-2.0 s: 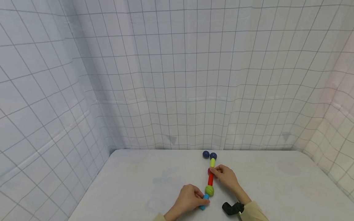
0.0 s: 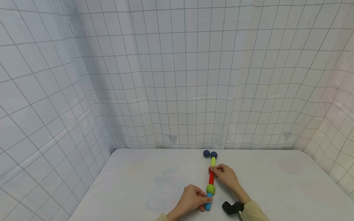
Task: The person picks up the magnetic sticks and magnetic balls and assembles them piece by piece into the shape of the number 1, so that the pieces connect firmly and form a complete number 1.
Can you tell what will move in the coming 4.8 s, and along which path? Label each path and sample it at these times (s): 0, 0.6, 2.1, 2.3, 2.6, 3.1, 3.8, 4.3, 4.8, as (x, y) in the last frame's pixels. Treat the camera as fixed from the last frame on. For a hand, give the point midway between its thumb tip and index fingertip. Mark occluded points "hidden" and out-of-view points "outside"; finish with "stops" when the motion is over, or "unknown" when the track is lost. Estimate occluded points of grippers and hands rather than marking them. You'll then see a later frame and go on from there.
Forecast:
left hand: (204, 200) (205, 200) (207, 199) (207, 199) (207, 199) (204, 197) (194, 181) (193, 166) (195, 156)

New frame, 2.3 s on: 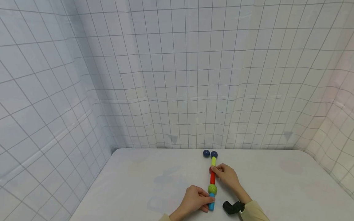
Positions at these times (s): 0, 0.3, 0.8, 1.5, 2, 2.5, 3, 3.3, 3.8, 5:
left hand: (207, 199) (207, 199) (205, 196) (195, 180) (194, 166) (195, 156) (198, 152) (199, 150) (201, 151) (201, 154)

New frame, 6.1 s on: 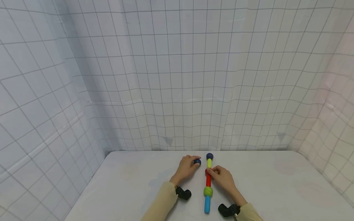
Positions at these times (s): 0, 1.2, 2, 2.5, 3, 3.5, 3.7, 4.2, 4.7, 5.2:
dark blue magnetic ball: (197, 163) (193, 170) (192, 176) (193, 180) (192, 183) (191, 185) stops
left hand: (194, 161) (190, 169) (189, 174) (189, 179) (188, 182) (188, 183) (188, 183) (188, 185) stops
right hand: (204, 170) (204, 170) (204, 170) (204, 171) (204, 171) (208, 174) (208, 177) (207, 188) (204, 196) (203, 201)

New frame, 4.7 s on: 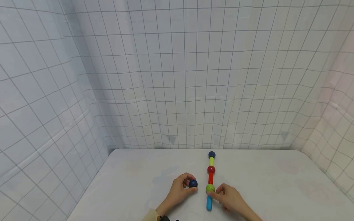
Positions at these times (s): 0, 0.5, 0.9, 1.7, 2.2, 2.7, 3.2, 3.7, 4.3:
dark blue magnetic ball: (193, 184) (193, 184) (193, 184) (193, 186) (194, 188) (196, 192) (198, 197) (201, 202) (203, 204)
left hand: (191, 184) (191, 184) (191, 183) (190, 184) (191, 188) (193, 191) (196, 196) (198, 201) (199, 204)

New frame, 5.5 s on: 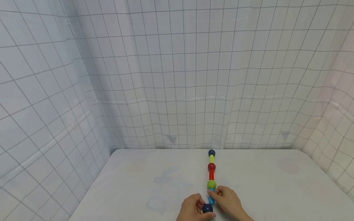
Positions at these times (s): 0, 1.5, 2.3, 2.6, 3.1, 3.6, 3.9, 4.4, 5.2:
dark blue magnetic ball: (207, 209) (206, 209) (210, 209) (211, 209) (212, 210) stops

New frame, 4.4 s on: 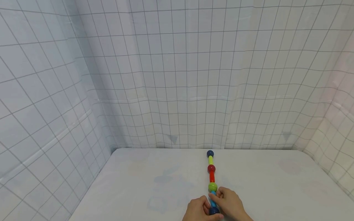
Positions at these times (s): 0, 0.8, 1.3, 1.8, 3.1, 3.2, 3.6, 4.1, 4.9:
light blue magnetic stick: (213, 199) (213, 198) (213, 197) (213, 197) (213, 197) (213, 197) (212, 197) (206, 197) (207, 197)
dark blue magnetic ball: (214, 212) (215, 210) (215, 209) (215, 209) (214, 210) (214, 210) (214, 210) (207, 210) (208, 210)
left hand: (209, 212) (210, 210) (210, 209) (210, 210) (208, 209) (207, 209) (203, 205) (198, 206) (200, 207)

